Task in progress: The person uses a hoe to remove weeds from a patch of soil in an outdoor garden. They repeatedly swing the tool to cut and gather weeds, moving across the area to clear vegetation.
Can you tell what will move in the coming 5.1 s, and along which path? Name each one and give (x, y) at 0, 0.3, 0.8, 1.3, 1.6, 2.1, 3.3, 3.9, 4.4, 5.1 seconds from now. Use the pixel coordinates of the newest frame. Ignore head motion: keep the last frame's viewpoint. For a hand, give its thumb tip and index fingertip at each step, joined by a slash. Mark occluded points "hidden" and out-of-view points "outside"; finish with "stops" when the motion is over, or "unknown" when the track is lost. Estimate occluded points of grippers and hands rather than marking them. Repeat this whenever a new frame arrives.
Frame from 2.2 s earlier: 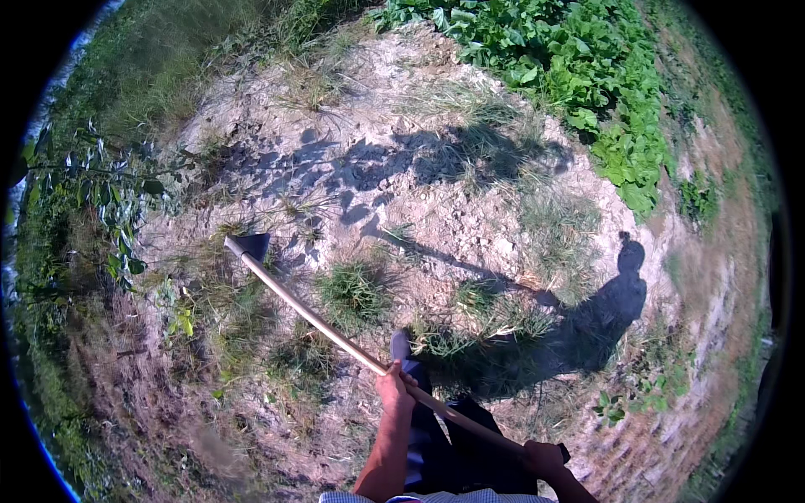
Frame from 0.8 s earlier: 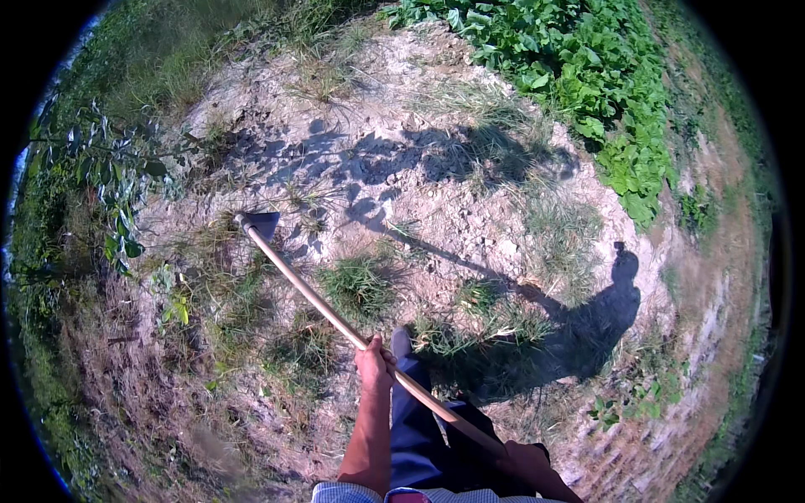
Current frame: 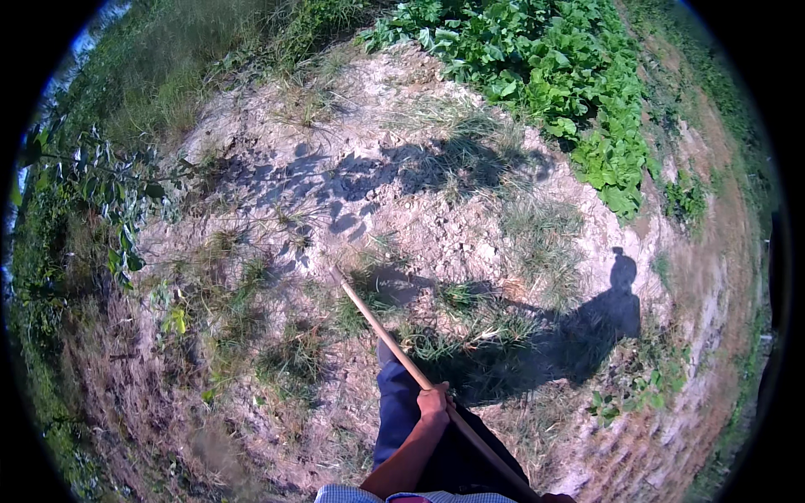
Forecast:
long wooden-handled hoe: (413, 370) (442, 376) (381, 340) (394, 383) (373, 371) (440, 374) (411, 381) (401, 386) (459, 396) (317, 350)
round green grass clump: (367, 290) (390, 285) (381, 256) stops
left hand: (448, 381)/(445, 389) (481, 389)/(479, 397) (412, 346)/(415, 355) (429, 391)/(429, 397) (394, 369)/(394, 376) (466, 371)/(465, 378) (441, 384)/(443, 391) (438, 381)/(439, 388) (487, 379)/(490, 388) (352, 349)/(353, 354)
right hand: outside outside (521, 475)/(528, 472) (533, 502)/(539, 498) (509, 481)/(519, 476) (571, 497)/(581, 488) (549, 492)/(561, 486) (560, 485)/(576, 474) (610, 489)/(623, 477) (492, 452)/(506, 438)

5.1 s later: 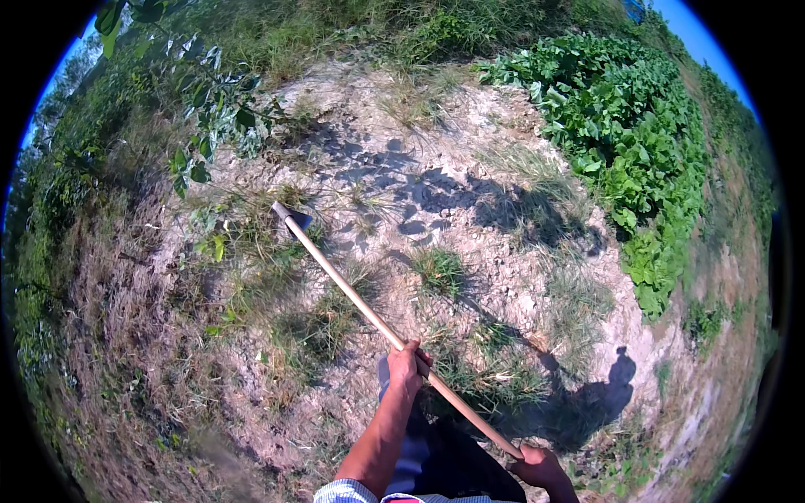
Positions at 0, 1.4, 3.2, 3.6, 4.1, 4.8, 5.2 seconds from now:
long wooden-handled hoe: (385, 331) (396, 387) (398, 396) (362, 381) (376, 395) (435, 395) (399, 385)
small yellowish-green grass tuft: hidden (353, 300) (353, 300) (353, 300) (353, 300) (390, 314) (394, 315)
left hand: (416, 340)/(414, 346) (433, 399)/(431, 407) (439, 412)/(439, 418) (385, 380)/(385, 388) (411, 404)/(410, 409) (474, 421)/(471, 425) (428, 393)/(427, 400)
right hand: (510, 469)/(522, 460) (521, 501)/(529, 497) outside/(537, 500) (479, 483)/(494, 479) (506, 494)/(519, 489) outside (506, 502)/(520, 497)

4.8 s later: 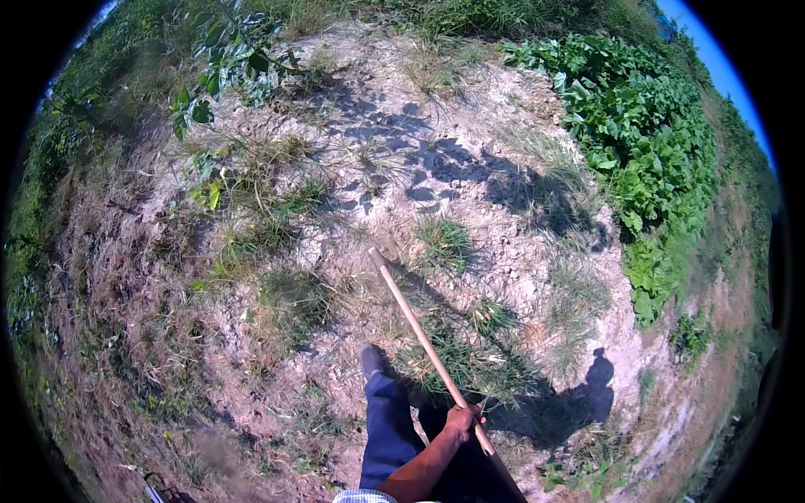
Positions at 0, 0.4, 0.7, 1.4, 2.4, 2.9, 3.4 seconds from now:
long wooden-handled hoe: (443, 372) (407, 357) (411, 384) (348, 354) (391, 366) (334, 334) (345, 352)
left hand: (480, 404)/(476, 408) (437, 369)/(435, 376) (456, 410)/(456, 415) (381, 363)/(381, 371) (428, 384)/(429, 395) (364, 340)/(363, 347) (369, 356)/(368, 366)
right hand: outside (508, 494)/(521, 490) outside (472, 475)/(488, 468) (508, 498)/(516, 492) (455, 467)/(468, 460) (451, 475)/(464, 467)

